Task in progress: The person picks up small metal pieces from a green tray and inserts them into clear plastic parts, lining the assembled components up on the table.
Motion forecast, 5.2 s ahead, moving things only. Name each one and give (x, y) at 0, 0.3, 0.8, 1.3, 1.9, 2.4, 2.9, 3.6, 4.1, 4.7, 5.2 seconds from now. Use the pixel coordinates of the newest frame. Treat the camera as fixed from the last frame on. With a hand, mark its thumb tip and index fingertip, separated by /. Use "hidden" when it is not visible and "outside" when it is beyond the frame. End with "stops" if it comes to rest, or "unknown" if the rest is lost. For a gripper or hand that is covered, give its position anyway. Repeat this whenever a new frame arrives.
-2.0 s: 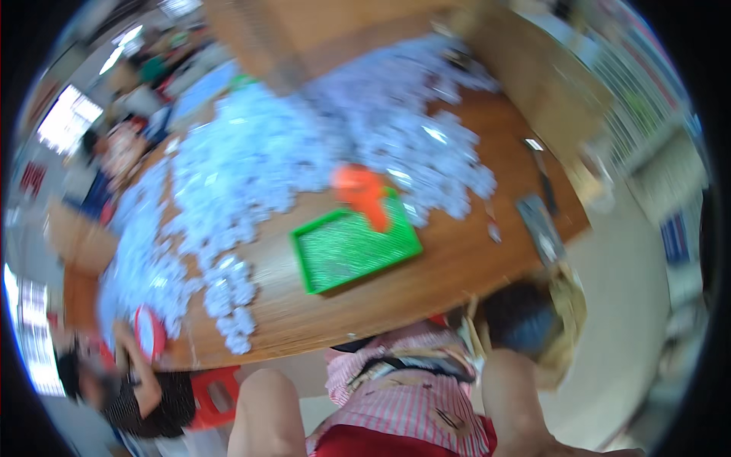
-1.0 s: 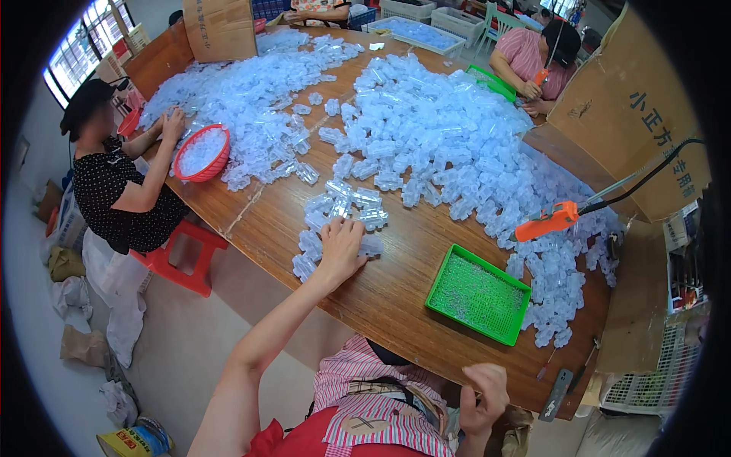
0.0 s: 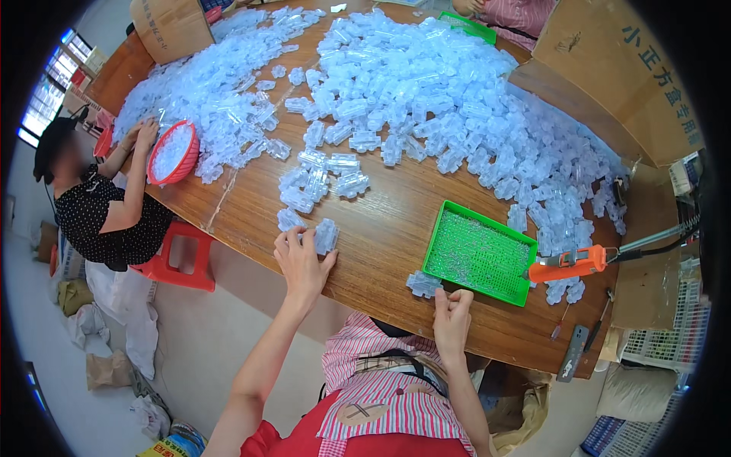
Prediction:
clear plastic part: (326, 236) (413, 274) (475, 317) (482, 305) (455, 295) stops
clear plastic part: (351, 185) (351, 185) (351, 185) (370, 224) (424, 303) (486, 313) (484, 305) stops
clear plastic part: (343, 165) (343, 165) (343, 165) (343, 165) (343, 165) (343, 165) (343, 165) (430, 263) (475, 303) (512, 314) (508, 314)
clear plastic part: hidden hidden hidden hidden hidden hidden hidden hidden (303, 170) (364, 234) (466, 312)
left hand: (331, 255)/(311, 229) (396, 299)/(383, 267) (377, 236)/(370, 213) (368, 236)/(356, 210) (411, 318)/(412, 286) (416, 301)/(405, 262) (375, 236)/(370, 214) (411, 273)/(416, 244) (309, 181)/(291, 163) (375, 251)/(369, 222) (462, 333)/(469, 279)
right hand: (439, 293)/(450, 298) (411, 302)/(420, 280) (463, 327)/(483, 305) (462, 321)/(481, 309) (458, 317)/(481, 305) (488, 317)/(493, 308) (500, 316)/(511, 310) (455, 303)/(475, 274) (478, 312)/(485, 295) (491, 325)/(505, 315) (519, 332)/(537, 327)

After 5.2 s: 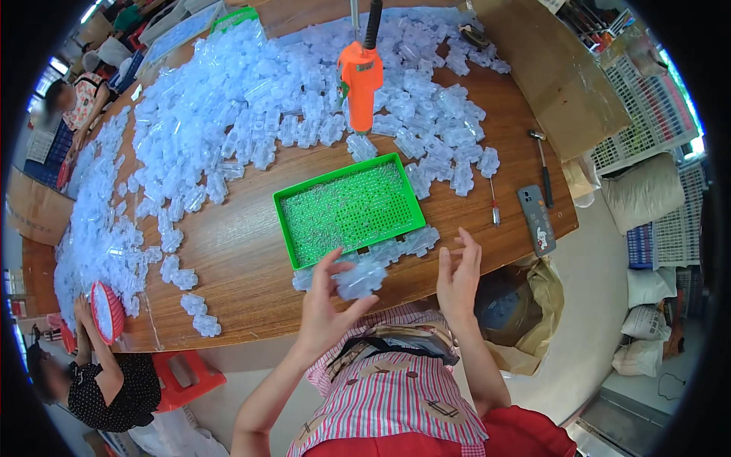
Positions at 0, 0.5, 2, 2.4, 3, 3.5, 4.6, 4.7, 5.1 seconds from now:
clear plastic part: (360, 279) (461, 233) (436, 236) (436, 236) (436, 236) (435, 238) (449, 227) stops
clear plastic part: (194, 305) (194, 305) (211, 303) (269, 295) stops
clear plastic part: (207, 326) (207, 326) (207, 326) (207, 326) (207, 326) (240, 304) (245, 302) stops
left hand: (373, 300)/(338, 248) (348, 292)/(321, 263) (234, 300)/(201, 287) (298, 289)/(263, 279) (241, 317)/(194, 311) (265, 306)/(215, 294) (321, 245)/(314, 219) (321, 242)/(314, 218) (310, 238)/(312, 215)
right hand: (445, 250)/(462, 231) (470, 233)/(470, 221) unknown

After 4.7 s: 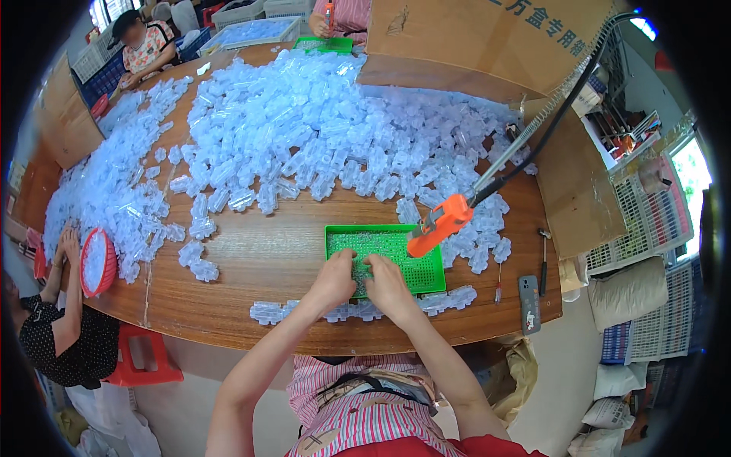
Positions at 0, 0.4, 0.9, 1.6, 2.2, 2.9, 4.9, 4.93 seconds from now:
handful of small metal screws: hidden hidden hidden hidden hidden (349, 276) (380, 298) (380, 298)
left hand: (351, 280)/(350, 257) (342, 273)/(348, 254) (344, 274)/(338, 256) (331, 261)/(330, 252) (343, 273)/(342, 265) (338, 243)/(360, 242) (367, 262)/(402, 252) (367, 263)/(401, 252)
right hand: (360, 282)/(368, 260) (365, 280)/(372, 255) (367, 291)/(355, 271) (349, 279)/(347, 274) (360, 282)/(357, 281) (352, 268)/(347, 262) (397, 296)/(401, 287) (397, 298)/(401, 289)

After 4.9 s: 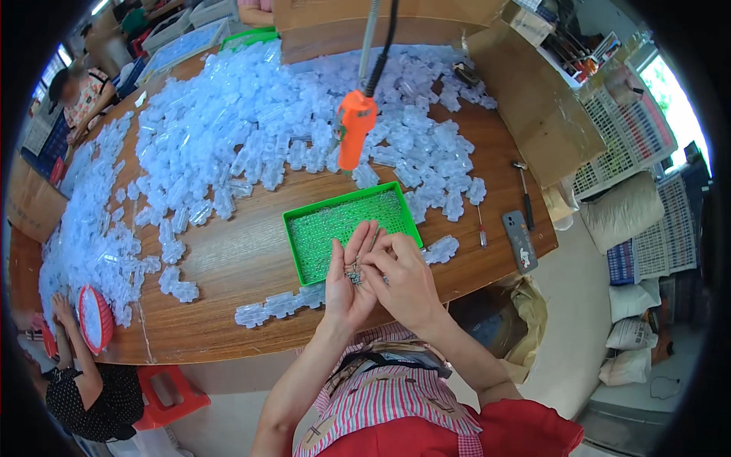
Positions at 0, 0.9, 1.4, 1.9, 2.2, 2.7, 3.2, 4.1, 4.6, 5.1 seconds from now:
handful of small metal screws: (354, 274) (393, 291) (419, 291) (428, 284) (430, 283) (435, 277) (430, 285) (420, 288) stops
left hand: (330, 241)/(364, 221) (389, 259)/(398, 269) (417, 264)/(431, 267) (425, 260)/(437, 260) (425, 259)/(438, 259) (424, 251)/(446, 250) (423, 260)/(442, 261) (413, 264)/(428, 263) stops
right hand: (368, 270)/(370, 260) (458, 251)/(461, 249) (458, 249)/(460, 244) (458, 250)/(460, 246) (460, 252)/(460, 246) (451, 278)/(452, 269) (454, 274)/(455, 270) (451, 263)/(453, 256) (451, 263)/(452, 255) (440, 282)/(443, 273)

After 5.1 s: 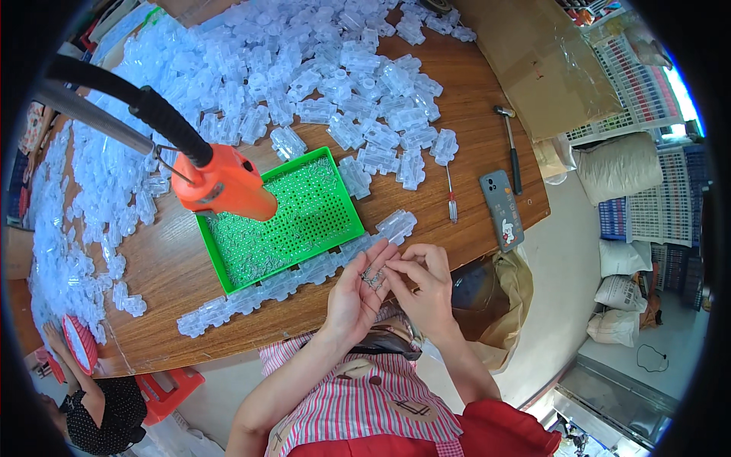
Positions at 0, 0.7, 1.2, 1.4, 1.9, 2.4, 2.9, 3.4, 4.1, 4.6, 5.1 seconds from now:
handful of small metal screws: (372, 280) (350, 288) (352, 287) (357, 281) (368, 281) hidden hidden hidden (361, 286) (357, 288) (342, 284)
left hand: (359, 252)/(383, 243) (336, 265)/(357, 253) (338, 262)/(360, 251) (338, 256)/(365, 242) (349, 254)/(377, 238) (369, 269)/(387, 271) (373, 266)/(385, 276) (354, 257)/(378, 268) (334, 252)/(379, 253) (339, 253)/(374, 249) (328, 255)/(360, 246)
right hand: (392, 273)/(393, 264) (394, 243)/(396, 238) (397, 246)/(395, 239) (393, 266)/(393, 258) (384, 280)/(382, 271) (385, 280)/(383, 270) (391, 271)/(390, 263) (389, 248)/(385, 239) (380, 283)/(376, 275) (376, 285)/(379, 279) (358, 291)/(365, 285)

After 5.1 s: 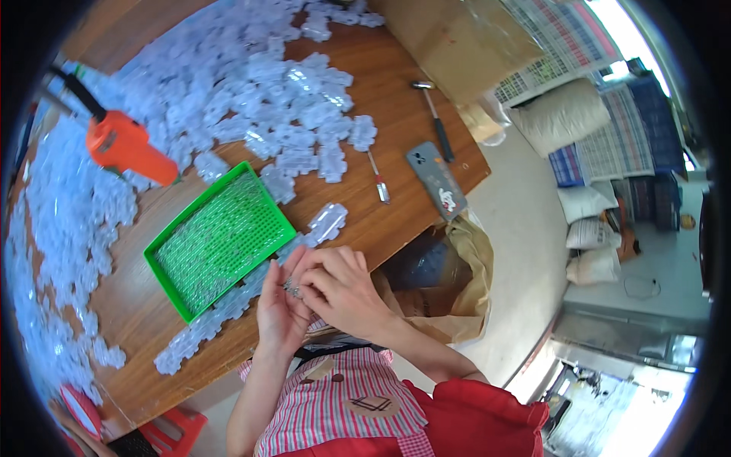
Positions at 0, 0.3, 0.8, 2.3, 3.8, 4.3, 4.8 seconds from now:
handful of small metal screws: (292, 289) (294, 289) hidden hidden (292, 316) stops
left hand: (272, 264)/(302, 249) (277, 262)/(304, 248) (285, 270)/(303, 269) (296, 266)/(329, 273) (274, 289)/(298, 279) stops
right hand: (307, 292)/(311, 285) (309, 287)/(313, 282) (307, 281)/(306, 272) (325, 262)/(317, 254) (305, 263)/(302, 256) (307, 276)/(300, 268) (295, 295)/(294, 285)

